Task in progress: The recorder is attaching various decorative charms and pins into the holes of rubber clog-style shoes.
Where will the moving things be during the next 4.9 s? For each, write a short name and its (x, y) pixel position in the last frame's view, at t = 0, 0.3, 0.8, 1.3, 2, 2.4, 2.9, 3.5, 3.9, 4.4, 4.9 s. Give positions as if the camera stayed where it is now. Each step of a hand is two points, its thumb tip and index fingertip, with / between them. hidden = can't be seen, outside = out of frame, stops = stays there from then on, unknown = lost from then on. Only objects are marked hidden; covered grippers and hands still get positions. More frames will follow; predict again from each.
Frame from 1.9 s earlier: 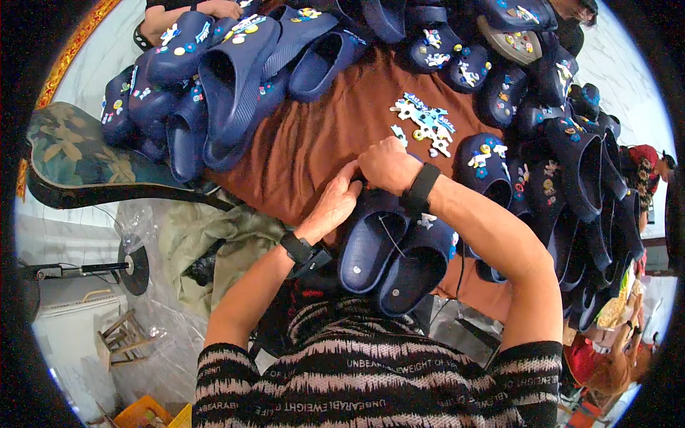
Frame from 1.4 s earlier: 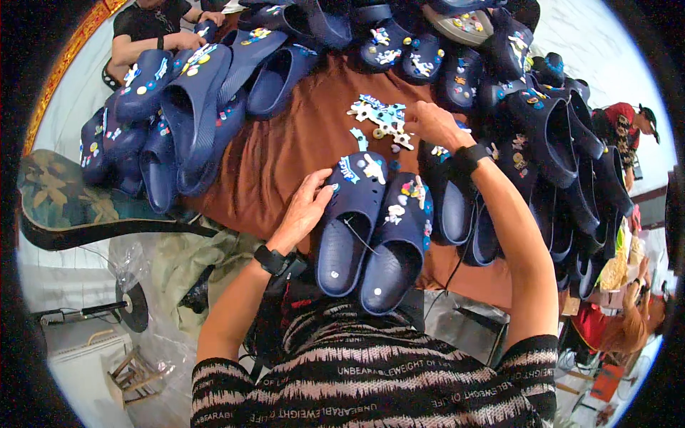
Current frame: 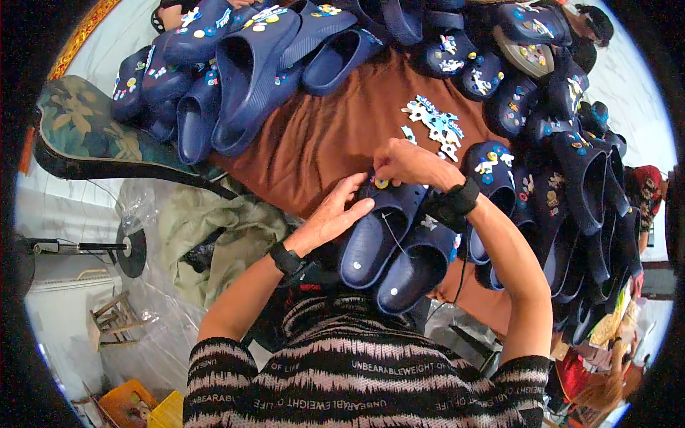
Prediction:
left hand: (370, 203)/(364, 175) (373, 212)/(362, 179) (376, 221)/(361, 178) (377, 221)/(365, 186) (375, 221)/(365, 188) (373, 220)/(362, 190) (370, 220)/(362, 190) (370, 223)/(364, 193) (372, 222)/(362, 193) (371, 221)/(367, 183) (374, 218)/(376, 180)
right hand: (378, 177)/(382, 175) (379, 184)/(378, 178) (384, 193)/(382, 180) (379, 188)/(380, 180) (384, 184)/(381, 181) (384, 178)/(382, 173) (379, 187)/(381, 185) (380, 198)/(379, 194) (388, 186)/(377, 184) (393, 195)/(377, 193) (441, 152)/(437, 145)

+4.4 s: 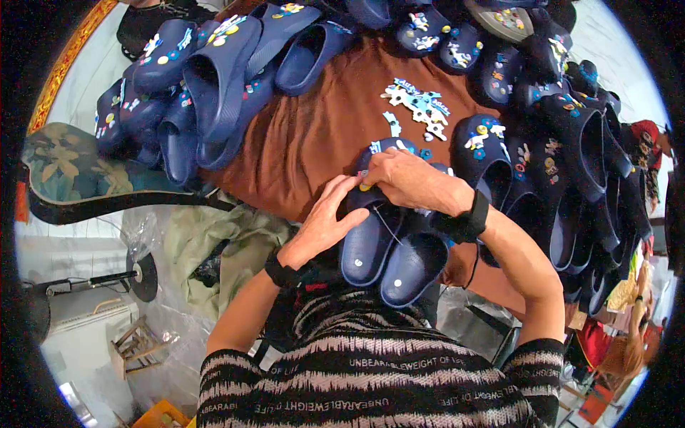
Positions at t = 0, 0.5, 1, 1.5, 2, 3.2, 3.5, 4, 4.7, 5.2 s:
small white round charm: (428, 136) hidden hidden hidden (412, 169) (404, 181) (400, 190) stops
left hand: (365, 215)/(355, 177) (367, 211)/(363, 172) (369, 214)/(361, 172) (366, 215)/(370, 177) (364, 213)/(369, 174) (370, 200)/(380, 172) (371, 201)/(377, 171) stops
right hand: (383, 185)/(367, 185) (429, 132)/(424, 126) (426, 133)/(427, 128) (422, 158)/(423, 161) (415, 170)/(414, 172) (406, 182)/(406, 182) (403, 191)/(405, 191) (401, 193)/(411, 195) (400, 191)/(405, 191) (403, 186)/(407, 183)

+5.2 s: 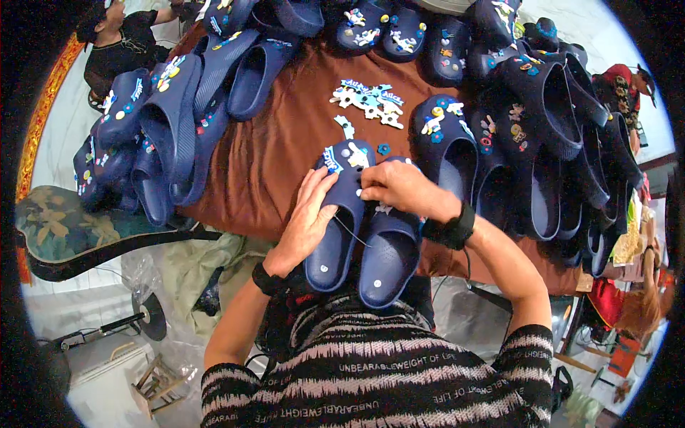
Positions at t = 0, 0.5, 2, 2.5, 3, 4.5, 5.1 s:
blue flower charm: (383, 149) hidden (361, 180) stops
left hand: (333, 206)/(333, 175) (336, 208)/(337, 176) (339, 207)/(338, 175) (326, 196)/(325, 170) (351, 179)/(354, 152) (355, 186)/(365, 164) (353, 187)/(363, 162)
right hand: (366, 185)/(371, 182) (385, 150)/(375, 135) (367, 170)/(378, 171) (370, 172)/(381, 164) (373, 166)/(380, 161) (389, 123)/(392, 104) (376, 103)/(384, 97)

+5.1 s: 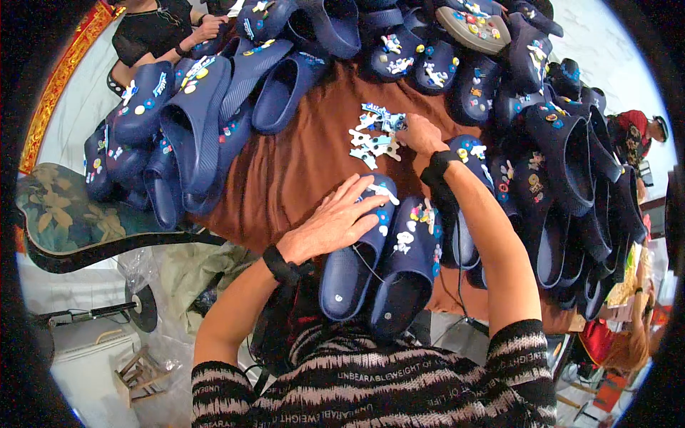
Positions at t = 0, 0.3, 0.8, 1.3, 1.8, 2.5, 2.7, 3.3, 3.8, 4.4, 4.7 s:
small white stud charm: hidden hidden hidden hidden hidden hidden (395, 137) (403, 189) (388, 202) (385, 202) hidden
left hand: (371, 221)/(383, 197) (373, 220)/(376, 184) (370, 221)/(381, 196) (369, 220)/(380, 197) (370, 220)/(380, 195) (372, 222)/(383, 196) (372, 218)/(382, 193) (369, 196)/(374, 182) (377, 195)/(380, 176) stops
right hand: (399, 135)/(407, 129) (402, 134)/(408, 127) (403, 126)/(396, 112) (399, 116)/(399, 117) (397, 123)/(398, 122) (400, 130)/(408, 125) (402, 136)/(409, 138) (404, 191)/(405, 188) (393, 205)/(392, 201) (389, 203)/(389, 201) (382, 203)/(385, 202)

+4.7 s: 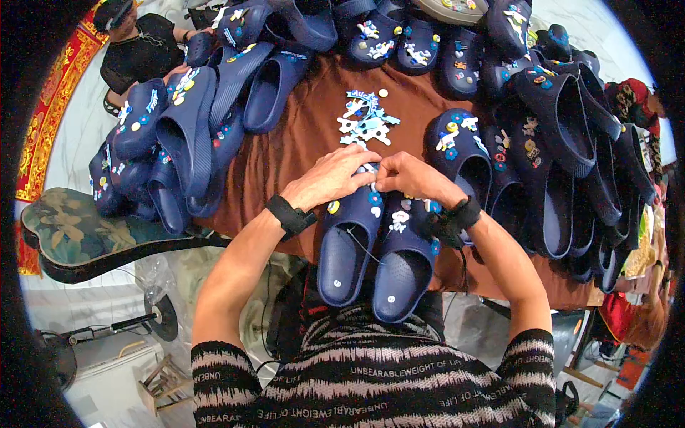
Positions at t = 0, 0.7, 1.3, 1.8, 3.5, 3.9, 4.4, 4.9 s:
left hand: (374, 177)/(374, 160) (368, 178)/(371, 158) (370, 176)/(373, 159) (368, 176)/(374, 159) (368, 182)/(371, 168) (369, 181)/(371, 169) (334, 153)/(342, 145) (321, 223)/(318, 201)
right hand: (376, 186)/(381, 185) (378, 186)/(383, 176) (377, 184)/(385, 180) (379, 188)/(373, 185) (386, 187)/(388, 179) (379, 183)/(386, 174) (384, 177)/(388, 173) (409, 171)/(405, 165)

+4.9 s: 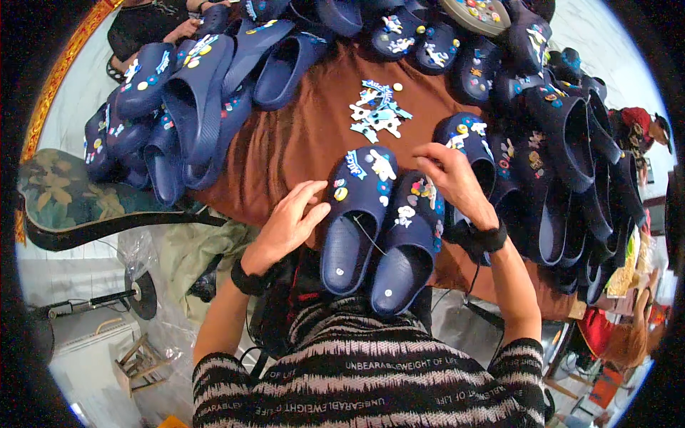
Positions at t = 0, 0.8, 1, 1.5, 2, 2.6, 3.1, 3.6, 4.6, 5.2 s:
navy clog with lettering and rabbit charms: (358, 218) (352, 211) (350, 205) (355, 188) (457, 132) (475, 148) (461, 133) (466, 132) (484, 146) (491, 149)
navy clog with colorful charms: (409, 242) (411, 230) (406, 226) (398, 204) (508, 153) (521, 160) (515, 160) (514, 162) (536, 172) (543, 173)
left hand: (327, 206)/(325, 184) (381, 257)/(359, 224) (381, 242)/(358, 230) (373, 213)/(369, 199) (494, 139)/(473, 131) (507, 148)/(494, 148) (489, 142)/(474, 132) (481, 144)/(472, 129) (504, 155)/(500, 133) (515, 160)/(505, 151)
right hand: (421, 164)/(417, 159) (426, 247)/(434, 216) (420, 243)/(428, 216) (434, 263)/(458, 228) (486, 261)/(501, 242) (497, 253)/(505, 239) (493, 257)/(499, 245) (494, 247)/(507, 231) (524, 227)/(544, 198) (536, 231)/(557, 204)

